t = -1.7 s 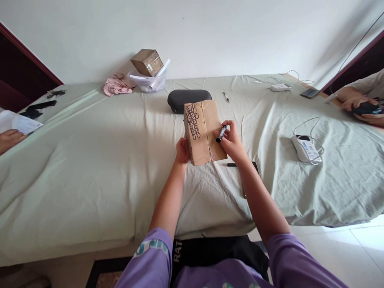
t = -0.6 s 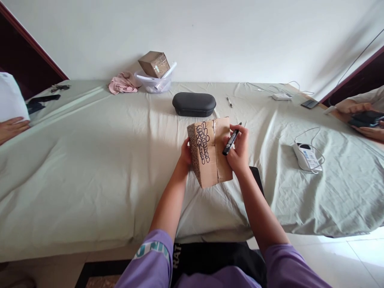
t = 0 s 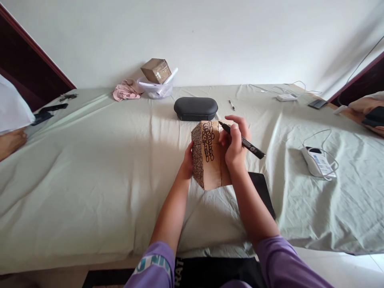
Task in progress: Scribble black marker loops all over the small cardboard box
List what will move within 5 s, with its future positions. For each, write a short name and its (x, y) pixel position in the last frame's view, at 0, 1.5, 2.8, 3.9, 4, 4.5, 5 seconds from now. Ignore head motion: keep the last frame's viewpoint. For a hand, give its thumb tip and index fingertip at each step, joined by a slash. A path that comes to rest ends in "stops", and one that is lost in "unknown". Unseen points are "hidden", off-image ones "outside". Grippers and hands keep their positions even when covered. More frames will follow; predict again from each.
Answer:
black marker: (242, 140) (248, 136) (255, 185) (237, 183) (237, 180) (240, 166) (246, 176)
black marker cap: (238, 176) (238, 176) (238, 176) hidden hidden hidden (239, 190)
right hand: (231, 122)/(223, 124) (236, 119)/(232, 127) (258, 192)/(251, 181) (229, 181)/(231, 175) (227, 177)/(228, 175) (237, 167)/(239, 166) (247, 176)/(243, 173)

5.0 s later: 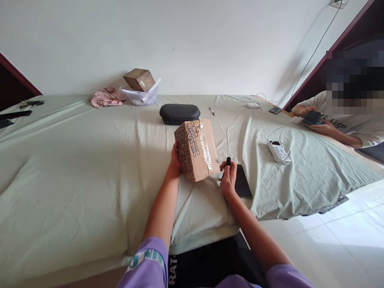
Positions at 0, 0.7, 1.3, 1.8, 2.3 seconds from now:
black marker: (227, 166) (224, 167) (227, 171) (222, 167) (219, 170)
right hand: (228, 165)/(225, 164) (226, 166)/(222, 167) (229, 158)/(226, 170) (222, 162)/(221, 168) (215, 167)/(216, 168)

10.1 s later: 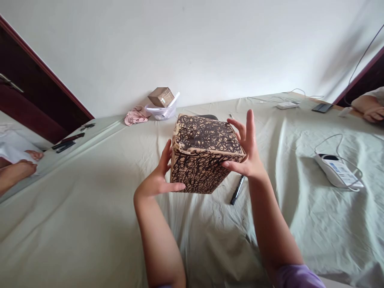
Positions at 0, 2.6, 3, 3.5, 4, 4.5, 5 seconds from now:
small cardboard box with black scribbles: (205, 153) (211, 154) (206, 154) (208, 158) (219, 164) (211, 174) (207, 168)
left hand: (185, 186)/(171, 140) (197, 164)/(185, 132) (190, 159)/(188, 135) (197, 169)/(186, 135) (209, 174)/(197, 141) (201, 164)/(192, 147) (208, 158)/(188, 143)
right hand: (224, 166)/(253, 108) (221, 148)/(207, 138) (217, 145)/(210, 131) (224, 146)/(213, 135) (227, 172)/(223, 157) (225, 181)/(220, 168) (223, 172)/(218, 161)

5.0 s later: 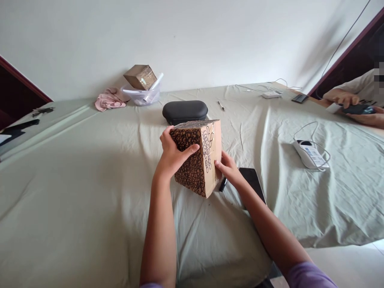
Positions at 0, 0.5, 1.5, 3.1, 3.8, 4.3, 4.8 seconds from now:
small cardboard box with black scribbles: (197, 157) (206, 157) (208, 158) stops
black marker: (224, 182) hidden hidden (266, 140) (233, 134) (229, 140) (230, 138)
left hand: (198, 145)/(176, 129) (203, 144)/(180, 123) (197, 147)/(189, 134) (199, 147)/(189, 135) unknown
right hand: (214, 160)/(208, 149) (216, 157)/(215, 142) (227, 184)/(223, 188) (249, 126)/(245, 133) (212, 131)/(215, 137) (209, 135)/(213, 140) (210, 131)/(215, 140)

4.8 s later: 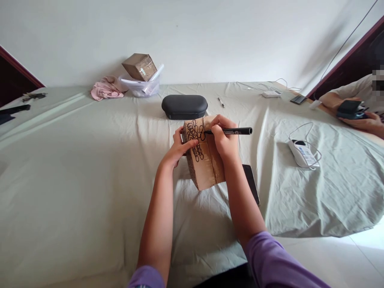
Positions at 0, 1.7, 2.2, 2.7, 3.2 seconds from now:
black marker: (229, 131) (246, 177) (241, 179) (231, 181) (226, 183)
right hand: (210, 124)/(215, 133) (255, 183)/(243, 174) (248, 181)/(234, 176) (239, 185)/(228, 178) (223, 184)/(221, 179)

